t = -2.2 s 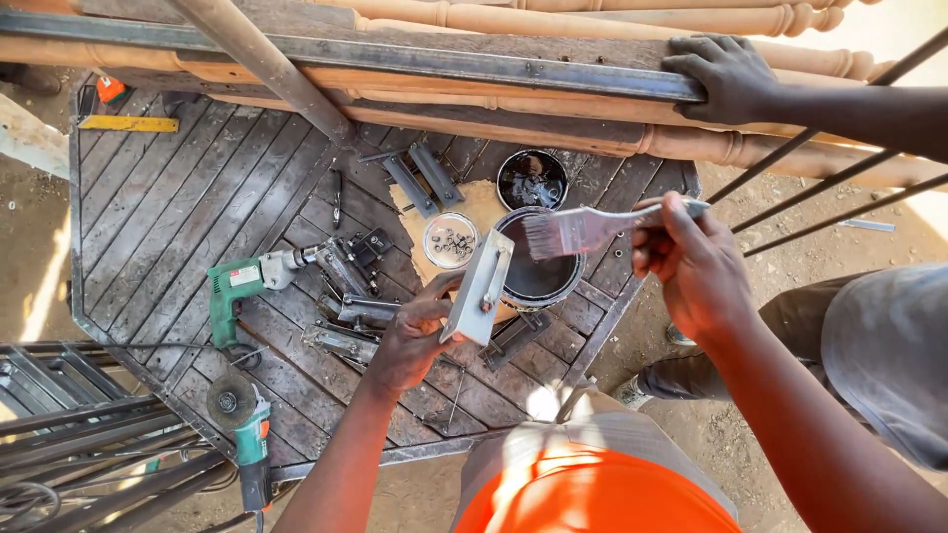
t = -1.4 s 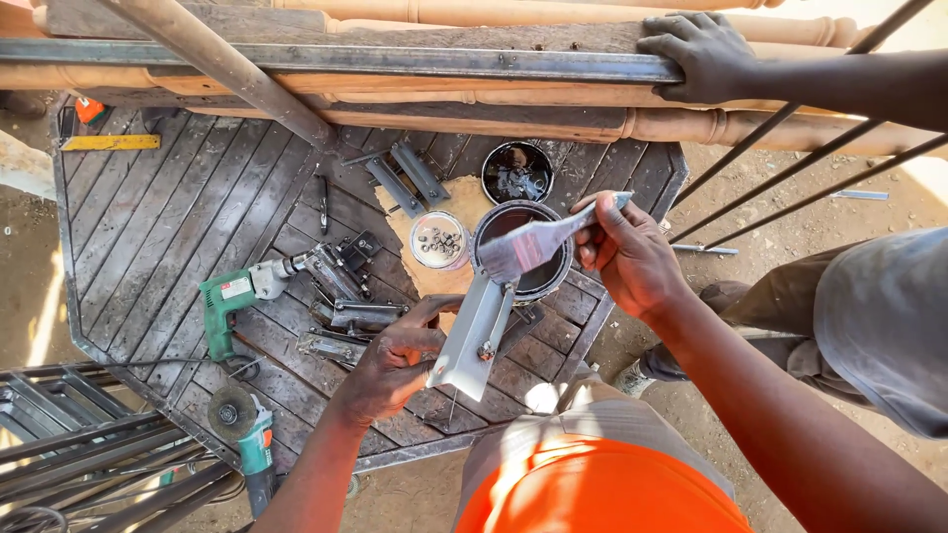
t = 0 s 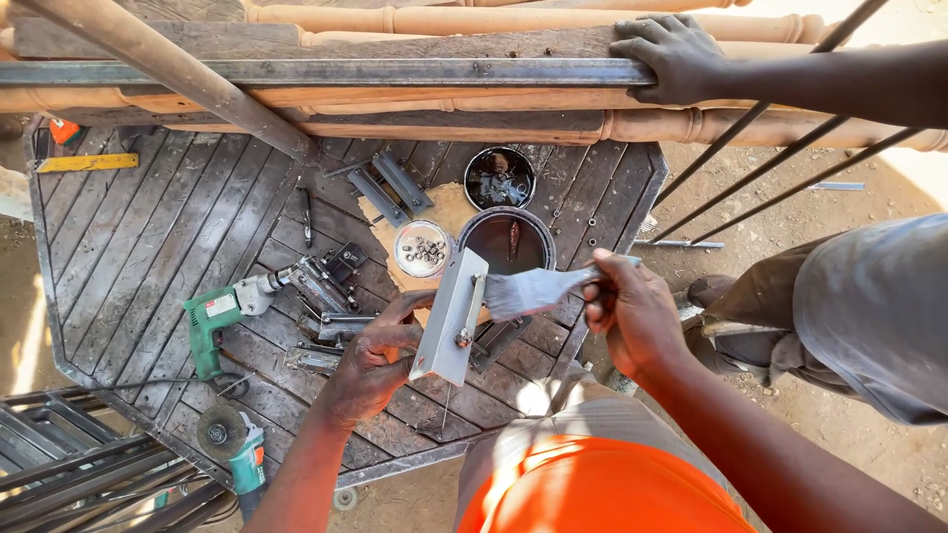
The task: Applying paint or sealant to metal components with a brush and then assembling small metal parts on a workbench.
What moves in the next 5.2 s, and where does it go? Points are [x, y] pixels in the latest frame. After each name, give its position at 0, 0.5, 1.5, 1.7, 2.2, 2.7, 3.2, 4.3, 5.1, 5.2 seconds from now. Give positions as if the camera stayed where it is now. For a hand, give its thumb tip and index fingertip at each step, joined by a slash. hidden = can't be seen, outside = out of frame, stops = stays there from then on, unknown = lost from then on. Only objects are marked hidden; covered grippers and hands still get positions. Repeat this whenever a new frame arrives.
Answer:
paintbrush with grey paint: [555, 284] [569, 242] [550, 270] [566, 261] [525, 222] [524, 226] stops
grey painted angle bracket with bolts: [452, 317] [451, 328] [432, 343] [412, 360] [430, 363] [409, 388] [389, 387] [383, 372] [381, 388] [382, 388]
left hand: [442, 360]/[445, 355] [440, 371]/[447, 363] [422, 375]/[406, 382] [410, 371]/[391, 389] [422, 370]/[416, 363] [405, 395]/[397, 392] [401, 409]/[393, 412] [378, 420]/[357, 422] [382, 428]/[360, 431] [383, 431]/[362, 431]
right hand: [602, 254]/[591, 268] [626, 217]/[607, 229] [598, 249]/[581, 259] [614, 246]/[599, 258] [555, 231]/[552, 228] [594, 230]/[576, 236] [451, 414]/[457, 410] [427, 355]/[433, 357] [410, 387]/[420, 386] [409, 388]/[421, 388]

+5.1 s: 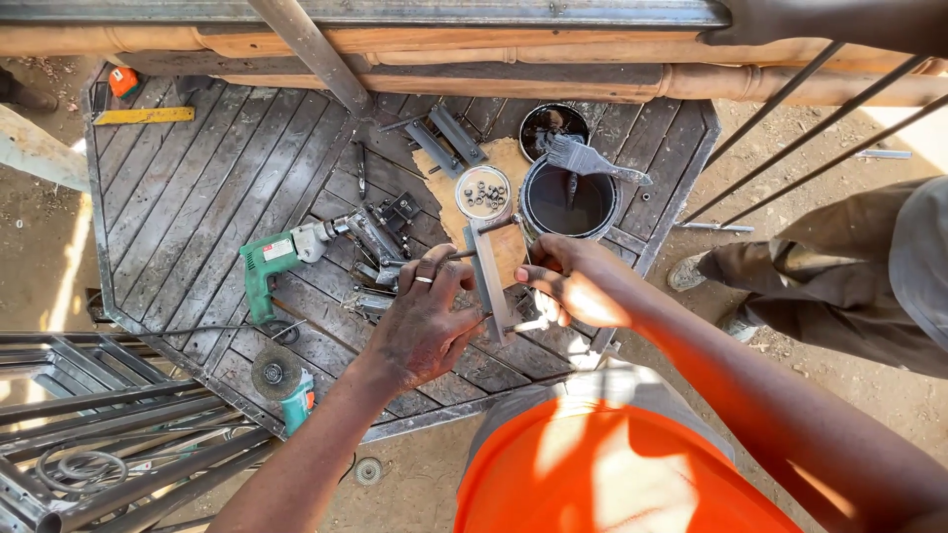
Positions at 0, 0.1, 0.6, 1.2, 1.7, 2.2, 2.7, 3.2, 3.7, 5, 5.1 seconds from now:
grey painted angle bracket with bolts: [487, 281] [488, 283] [484, 289] [485, 276] [490, 270] [495, 279] [527, 272] [679, 182] [671, 99] [557, 167] [557, 167]
left hand: [484, 325]/[465, 325] [485, 327]/[467, 325] [479, 327]/[458, 328] [487, 324]/[464, 322] [490, 318]/[475, 318] [497, 326]/[479, 326] [514, 331]/[500, 318] [492, 316]/[486, 298] [510, 355]/[506, 347] [421, 338]/[427, 339] [410, 347]/[407, 347]
right hand: [521, 276]/[525, 280] [520, 277]/[526, 283] [514, 276]/[521, 278] [505, 260]/[512, 270] [506, 254]/[476, 290] [489, 279]/[484, 286] [515, 277]/[519, 270] [669, 198]/[672, 188] [658, 136]/[680, 113] [545, 297]/[539, 279] [526, 297]/[527, 284]

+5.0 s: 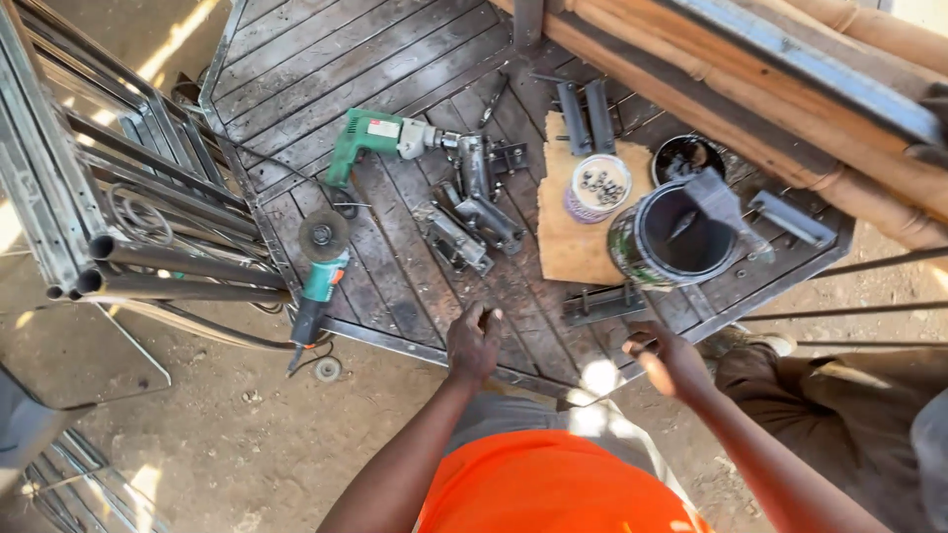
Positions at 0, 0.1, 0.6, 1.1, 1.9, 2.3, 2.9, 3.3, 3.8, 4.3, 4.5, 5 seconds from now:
unpainted steel bracket with two bolts: [455, 243] [455, 243] [455, 243] [455, 243] [423, 289] [394, 285] [335, 322] [344, 334] [397, 367] [413, 377] [416, 386] [409, 370]
dark steel bracket with bolts: [490, 224] [490, 224] [490, 224] [492, 232] [553, 302] stops
left hand: [494, 310]/[495, 313] [473, 308]/[469, 306] [371, 306]/[345, 291] [406, 307]/[397, 299] [429, 285]/[431, 270] [431, 292]/[425, 295] [365, 334]/[351, 323] [374, 339]/[349, 329] [429, 374]/[395, 355] [444, 385]/[402, 367] [446, 393]/[407, 371] [445, 376]/[403, 354]
right hand: [629, 347]/[630, 327] [609, 336]/[612, 323] [520, 374]/[532, 358] [468, 246]/[506, 219] [546, 293]/[560, 288] [470, 282]/[474, 273] [380, 326]/[374, 331] [392, 339]/[380, 338] [436, 391]/[441, 345] [455, 362]/[434, 334] [459, 381]/[448, 349] [450, 381]/[454, 359]

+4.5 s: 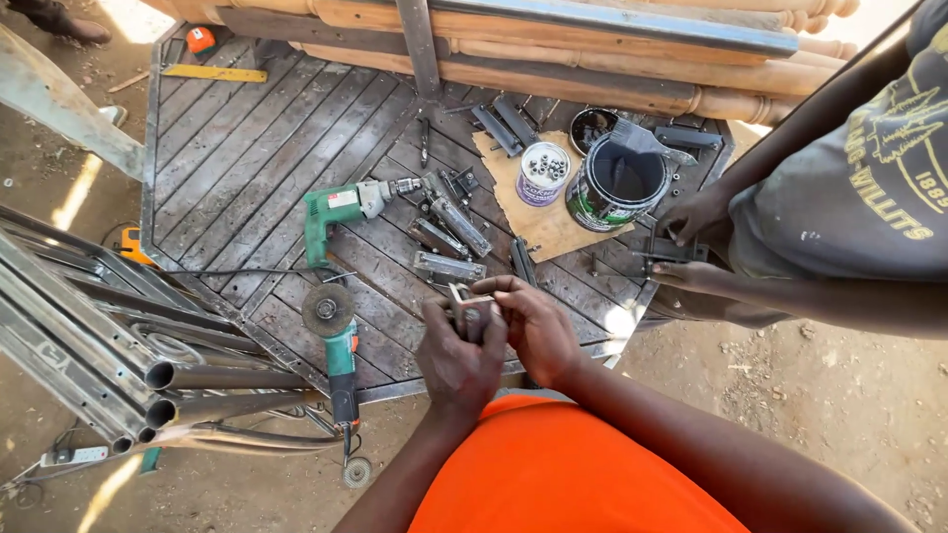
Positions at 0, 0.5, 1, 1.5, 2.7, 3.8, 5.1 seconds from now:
unpainted steel bracket with two bolts: [472, 315] [488, 299] [492, 289] [497, 281] [537, 279] [362, 288] [440, 263]
left hand: [496, 311]/[459, 311] [488, 302]/[447, 306] [491, 297]/[452, 298] [483, 294]/[443, 299] [509, 294]/[471, 300] [429, 279]/[407, 292] [453, 252]/[421, 270]
right hand: [500, 297]/[478, 284] [495, 296]/[488, 283] [497, 284]/[489, 292] [491, 293]/[488, 274] [518, 284]/[509, 286] [455, 326]/[451, 340] [493, 287]/[472, 301]

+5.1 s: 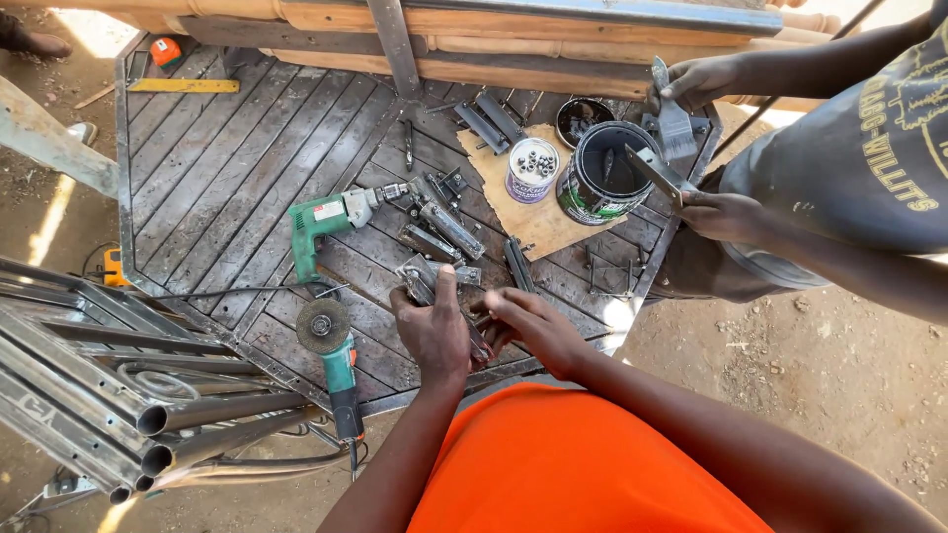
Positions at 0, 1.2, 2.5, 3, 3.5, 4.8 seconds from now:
unpainted steel bracket with two bolts: [441, 303] [446, 309] [482, 316] [474, 303] [477, 289] [464, 283]
left hand: [449, 267]/[417, 286] [444, 268]/[414, 291] [458, 274]/[479, 265] [441, 268]/[442, 242] [451, 266]/[459, 240] [442, 246]/[472, 245]
right hand: [494, 300]/[473, 315] [492, 306]/[485, 290] [484, 255]/[477, 279] [486, 284]/[477, 281] [482, 254]/[474, 266] [476, 229]/[456, 247]

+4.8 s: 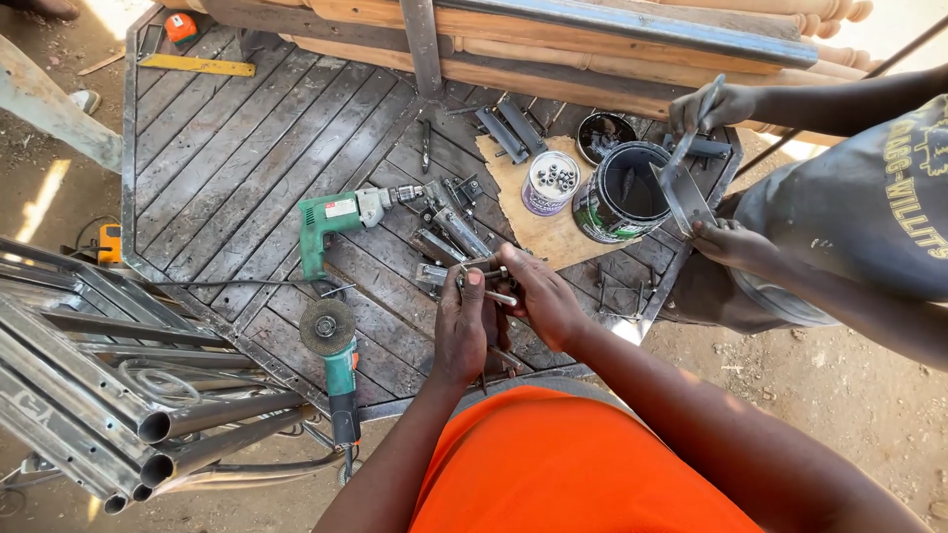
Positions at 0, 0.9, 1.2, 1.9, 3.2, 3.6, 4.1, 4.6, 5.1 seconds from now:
unpainted steel bracket with two bolts: [487, 306] [459, 304] [461, 304] [458, 304] [461, 323] [460, 325] [390, 357] [428, 401] [441, 374]
left hand: [470, 268]/[498, 267] [389, 260]/[411, 269] [389, 262]/[405, 271] [382, 262]/[401, 273] [394, 267]/[405, 269] [395, 276]/[411, 272] [330, 327]/[347, 323] [369, 359]/[410, 367] [392, 327]/[422, 334]
right hand: [504, 252]/[481, 267] [498, 310]/[499, 334] [496, 300]/[494, 331] [496, 305]/[480, 325] [497, 316]/[482, 341] [506, 302]/[494, 346] [559, 341]/[566, 351] [533, 329]/[548, 332] [556, 206]/[566, 210]

